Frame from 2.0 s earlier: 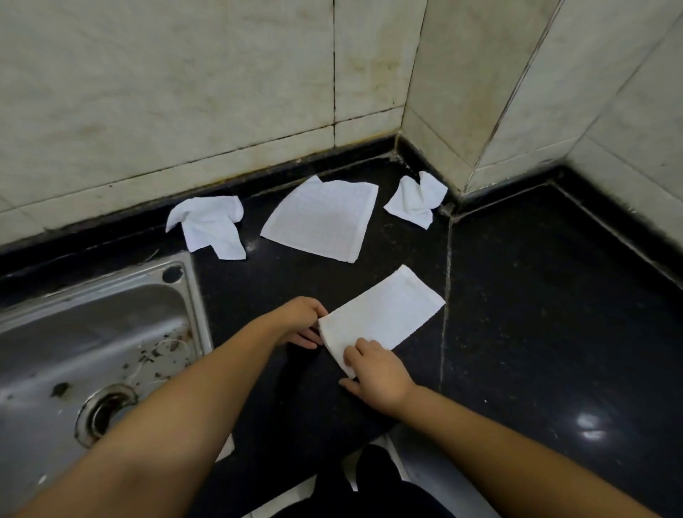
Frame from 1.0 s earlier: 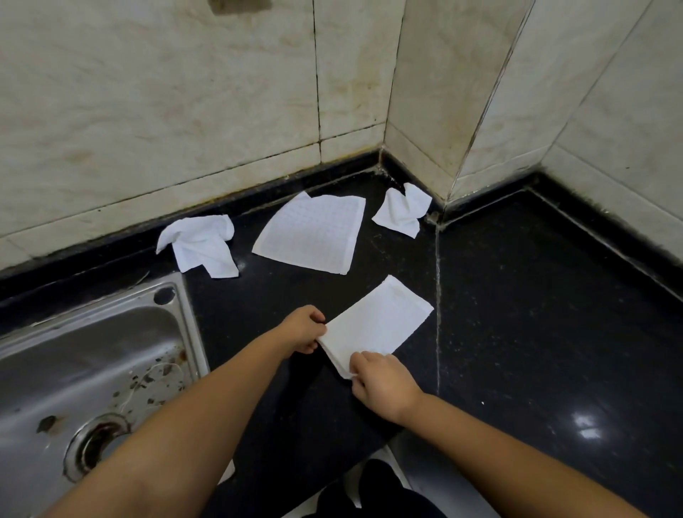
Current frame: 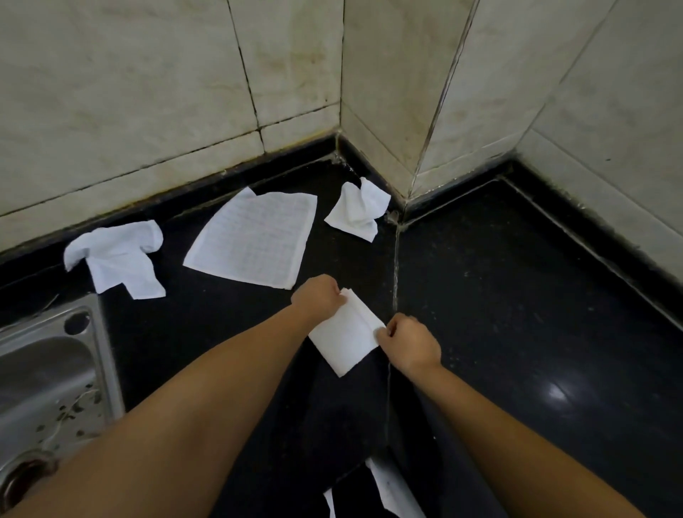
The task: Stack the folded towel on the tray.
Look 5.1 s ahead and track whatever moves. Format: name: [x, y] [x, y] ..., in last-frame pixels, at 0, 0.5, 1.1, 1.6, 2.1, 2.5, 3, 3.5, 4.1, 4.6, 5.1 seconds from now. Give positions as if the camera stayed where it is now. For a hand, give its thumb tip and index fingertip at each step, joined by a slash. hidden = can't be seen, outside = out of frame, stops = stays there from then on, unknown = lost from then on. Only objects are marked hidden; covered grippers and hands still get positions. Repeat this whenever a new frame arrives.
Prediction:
white square towel: [346, 333] [341, 334] [346, 314] [402, 379] outside hidden hidden hidden hidden hidden hidden
left hand: [343, 292]/[335, 296] [301, 310]/[276, 314] [319, 299]/[319, 300] [390, 326]/[403, 335] outside unknown
right hand: [383, 326]/[389, 331] [350, 308]/[367, 293] [361, 300]/[363, 293] [459, 364]/[448, 391] outside unknown

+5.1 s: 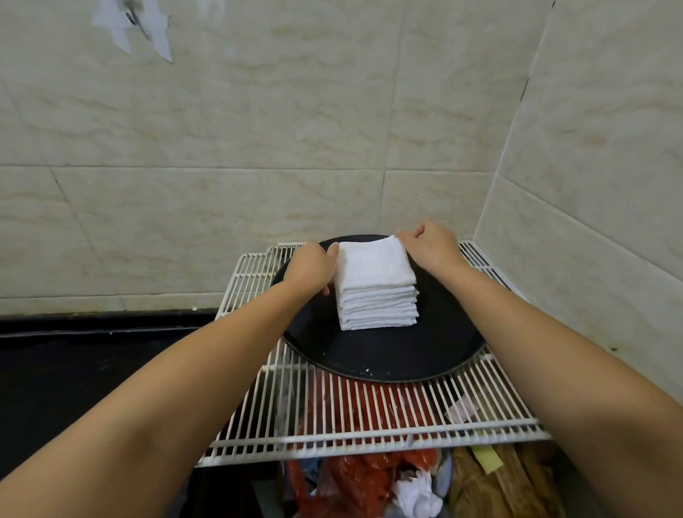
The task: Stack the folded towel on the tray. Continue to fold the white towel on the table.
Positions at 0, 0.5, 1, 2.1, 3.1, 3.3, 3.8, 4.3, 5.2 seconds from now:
left hand: [334, 243]/[330, 278] [80, 307]/[78, 327] outside outside outside outside outside outside unknown
right hand: [399, 232]/[415, 250] [111, 279]/[133, 284] outside outside outside outside outside outside outside

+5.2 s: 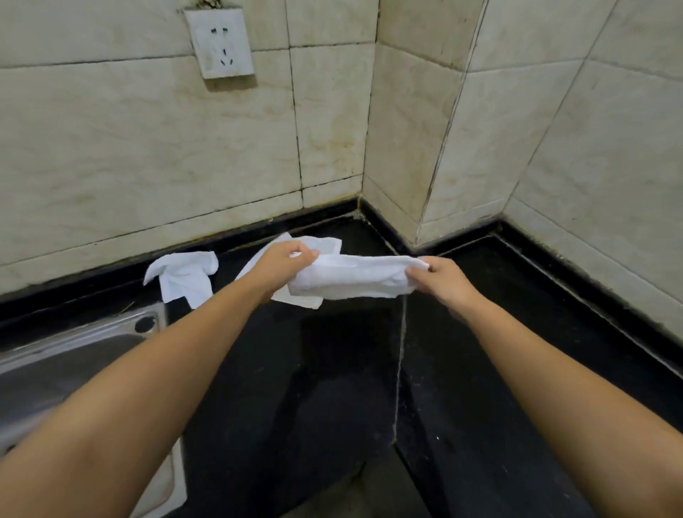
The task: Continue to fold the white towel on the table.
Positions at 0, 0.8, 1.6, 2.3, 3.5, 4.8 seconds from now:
white square towel: [355, 276] [342, 337] [337, 349] [342, 344] [352, 344] outside
left hand: [318, 246]/[314, 261] [302, 324]/[298, 331] [297, 359]/[289, 358] [301, 340]/[308, 343] [332, 344]/[323, 358] outside
right hand: [410, 265]/[406, 275] [383, 322]/[396, 332] [314, 375]/[314, 367] [339, 368]/[343, 377] [362, 327]/[367, 328] outside

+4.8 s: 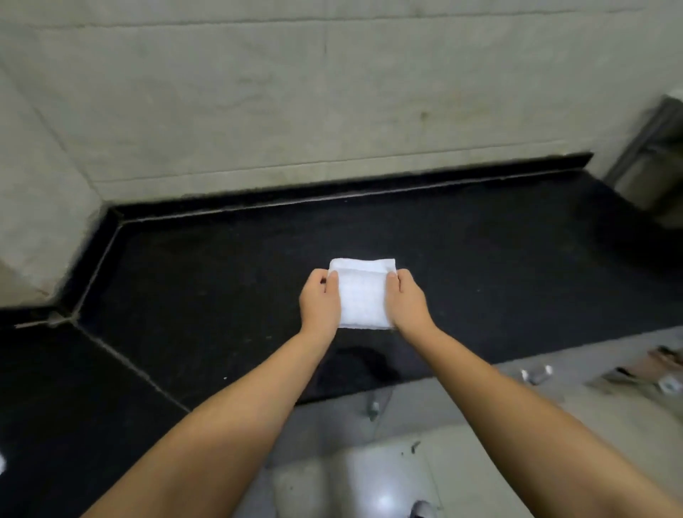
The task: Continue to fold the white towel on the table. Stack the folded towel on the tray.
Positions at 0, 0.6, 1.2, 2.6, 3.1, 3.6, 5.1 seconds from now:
white square towel: [363, 294] outside outside outside outside hidden hidden
left hand: [322, 274]/[328, 287] outside outside outside outside outside outside
right hand: [384, 271]/[383, 289] outside outside outside outside outside [191, 448]/[173, 443]

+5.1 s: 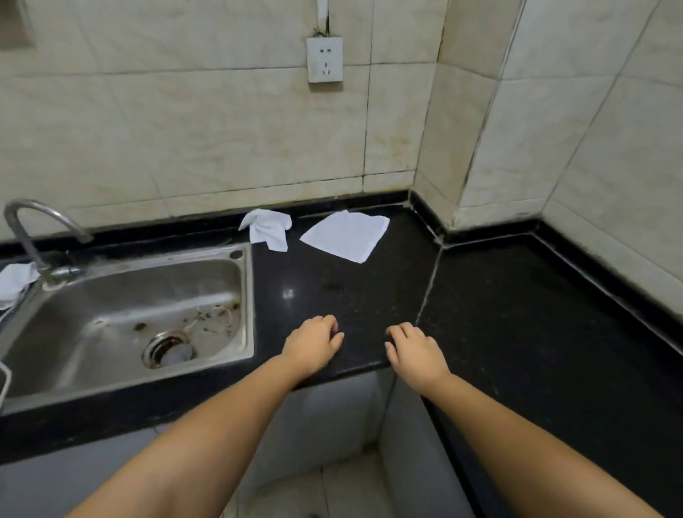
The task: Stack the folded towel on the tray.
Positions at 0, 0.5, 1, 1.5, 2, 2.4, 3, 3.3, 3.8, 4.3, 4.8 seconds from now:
white square towel: [347, 235] [347, 235] [346, 227] [364, 243] [365, 265] [365, 270] [361, 268] [359, 267] [374, 262] [382, 269] [380, 270]
left hand: [342, 335]/[334, 337] [326, 260]/[331, 261] [346, 256]/[349, 253] [332, 261]/[335, 265] [332, 257]/[330, 262] [334, 251]/[330, 255] [323, 270]/[321, 268] [320, 268]/[319, 265] [371, 236]/[373, 241] [387, 244]/[388, 247] [364, 264]/[356, 269]
right hand: [388, 342]/[388, 331] [367, 265]/[366, 269] [357, 253]/[358, 253] [394, 265]/[395, 263] [404, 269]/[407, 275] [401, 259]/[405, 261] [331, 279]/[332, 279] [324, 289]/[328, 284] [384, 262]/[387, 267] [403, 268]/[409, 268] [394, 263]/[401, 264]

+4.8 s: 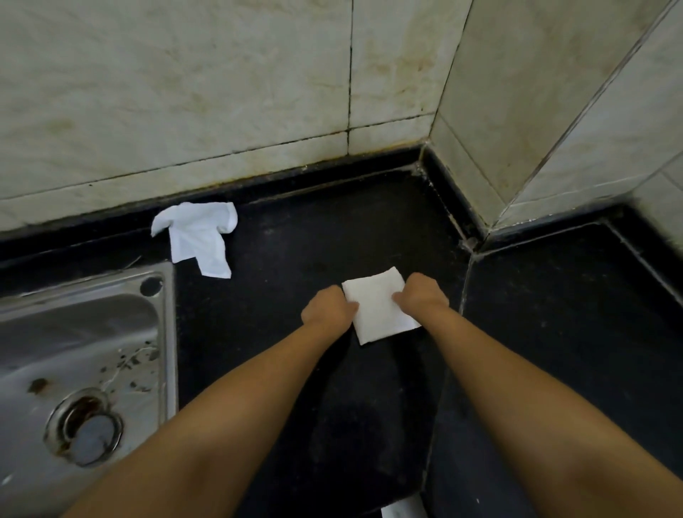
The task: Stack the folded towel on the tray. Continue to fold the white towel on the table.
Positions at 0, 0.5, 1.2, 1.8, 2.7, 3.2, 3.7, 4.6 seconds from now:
white square towel: [379, 305] [400, 298] outside hidden hidden hidden hidden hidden
left hand: [354, 299]/[341, 301] [375, 285]/[373, 280] outside unknown
right hand: [399, 293]/[410, 288] [418, 295]/[416, 291] outside unknown

